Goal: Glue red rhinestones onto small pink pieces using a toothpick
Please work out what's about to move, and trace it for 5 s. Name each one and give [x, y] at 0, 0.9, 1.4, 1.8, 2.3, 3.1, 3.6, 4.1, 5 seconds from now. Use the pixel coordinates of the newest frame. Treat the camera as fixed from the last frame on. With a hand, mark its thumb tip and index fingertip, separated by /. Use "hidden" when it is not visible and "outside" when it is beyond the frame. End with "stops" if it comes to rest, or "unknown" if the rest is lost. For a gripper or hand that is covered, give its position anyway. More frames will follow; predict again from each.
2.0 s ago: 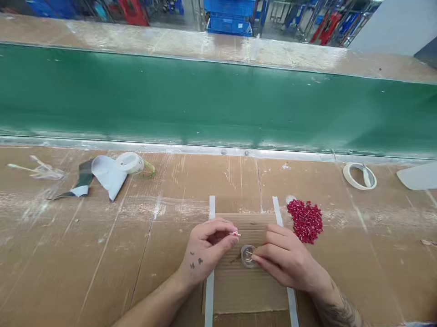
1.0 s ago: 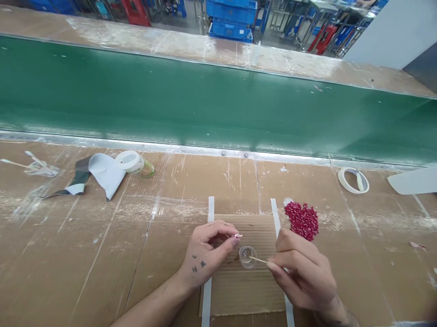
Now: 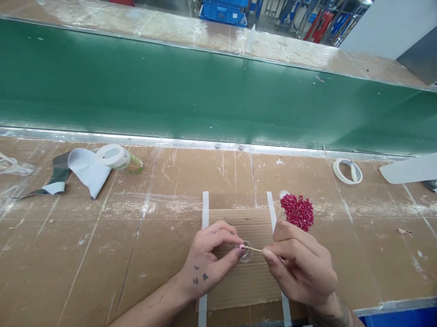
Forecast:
wooden toothpick: [255, 249] [254, 248] [247, 252] stops
small pink piece: [242, 246] [242, 246] [235, 237] [233, 231] [231, 226] stops
left hand: [243, 246]/[246, 249] [242, 247]/[245, 250] [237, 240]/[235, 241] [237, 239]/[229, 237] [235, 234]/[226, 230] [231, 229]/[226, 227] [235, 232]/[228, 228] stops
right hand: [267, 247]/[266, 257] [266, 247]/[264, 256] [253, 247]/[263, 260] [274, 223]/[273, 228] [293, 230]/[292, 237] [286, 223]/[286, 231] [285, 224]/[287, 232] [293, 225]/[292, 233] [286, 224]/[292, 240]

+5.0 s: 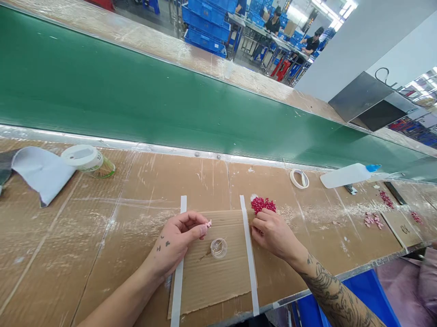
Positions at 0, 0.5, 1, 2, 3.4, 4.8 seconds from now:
small pink piece: [209, 223] [213, 234] [212, 233] [213, 234] [214, 244] [220, 254]
red rhinestone: hidden [226, 231] [217, 232] [216, 233] [216, 244] hidden
left hand: [211, 227]/[206, 228] [215, 241]/[209, 242] [213, 242]/[211, 242] [214, 241]/[214, 241] [216, 257]/[216, 255] [215, 252]/[222, 261]
right hand: [255, 222]/[260, 236] [229, 228]/[226, 236] [222, 231]/[217, 235] [221, 233]/[215, 235] [219, 244]/[214, 247] [219, 260]/[218, 260]

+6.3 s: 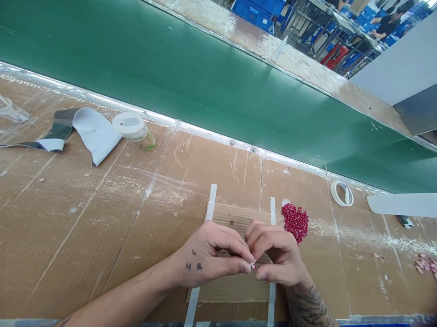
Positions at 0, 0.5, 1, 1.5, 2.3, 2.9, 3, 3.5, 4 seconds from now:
small pink piece: [253, 265] [254, 266] [253, 269] [252, 265] [251, 270] [248, 263] [246, 263] [334, 229] [368, 248]
left hand: [255, 270]/[258, 270] [257, 266]/[255, 272] [254, 268]/[256, 278] [254, 268]/[254, 270] [247, 268]/[251, 279] [250, 267]/[248, 269] [250, 270]/[247, 269] [237, 247]/[238, 242] [237, 243]/[229, 233]
right hand: [257, 287]/[251, 269] [256, 280]/[252, 270] [254, 279]/[249, 271] [257, 280]/[249, 265] [254, 281]/[251, 273] [251, 282]/[248, 268] [249, 277]/[247, 267] [333, 226]/[334, 236] [374, 243]/[371, 249]

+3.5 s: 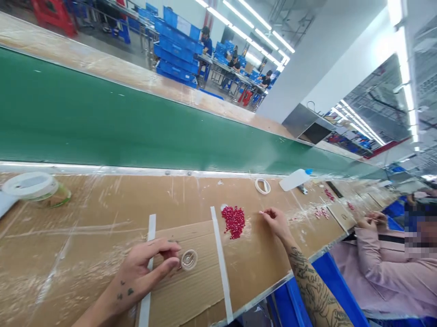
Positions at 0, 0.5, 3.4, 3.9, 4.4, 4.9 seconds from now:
small pink piece: [261, 213] [290, 217] hidden hidden hidden [295, 216]
small pink piece: hidden hidden hidden hidden outside [174, 231]
right hand: [259, 211]/[264, 218] [290, 212]/[291, 217] unknown

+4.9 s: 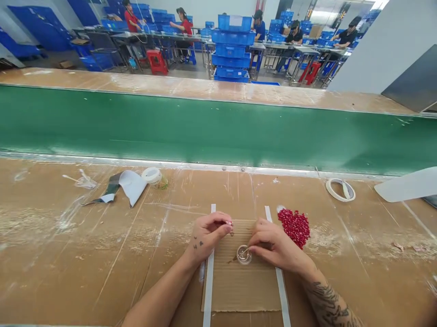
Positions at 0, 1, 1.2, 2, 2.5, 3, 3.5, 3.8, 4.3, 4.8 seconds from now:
wooden toothpick: [246, 251] [238, 250] [239, 250] [250, 241] [249, 241] [250, 243] [251, 244] [251, 243] [243, 250] [242, 250]
small pink piece: [229, 223] [234, 235] [234, 237] [244, 250] [244, 252] [245, 253] [245, 253] [245, 253] [231, 230] [230, 227]
left hand: [231, 225]/[231, 225] [235, 237]/[237, 238] [236, 237]/[238, 239] [242, 248]/[247, 251] [243, 248]/[246, 252] [243, 250]/[247, 254] [243, 250]/[247, 254] [243, 250]/[247, 254] [230, 230]/[234, 232] [227, 227]/[231, 231]
right hand: [247, 247]/[249, 250] [244, 253]/[245, 260] [244, 253]/[246, 260] [266, 250]/[261, 253] [264, 248]/[261, 254] [265, 251]/[260, 254] [266, 252]/[261, 255] [266, 251]/[262, 254] [246, 250]/[256, 264] [289, 218]/[288, 226]

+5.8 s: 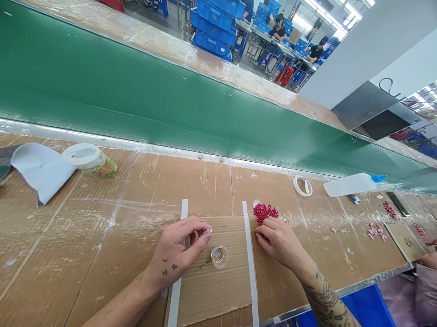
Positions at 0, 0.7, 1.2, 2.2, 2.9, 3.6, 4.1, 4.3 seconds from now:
small pink piece: [208, 231] [210, 232] [218, 252] [222, 258] [221, 259] [222, 263] [224, 261] [223, 260]
red rhinestone: hidden hidden [248, 251] [224, 257] [223, 260] stops
left hand: [207, 232]/[210, 238] [207, 232]/[211, 239] [217, 256]/[220, 259] [221, 265]/[224, 268] [220, 263]/[223, 270] [219, 267]/[225, 274] stops
right hand: [259, 229]/[259, 238] [264, 233]/[263, 239] [248, 250]/[251, 255] [223, 261]/[227, 264] [225, 260]/[223, 266] [224, 266]/[220, 270] [228, 262]/[220, 267] [228, 262]/[220, 266]

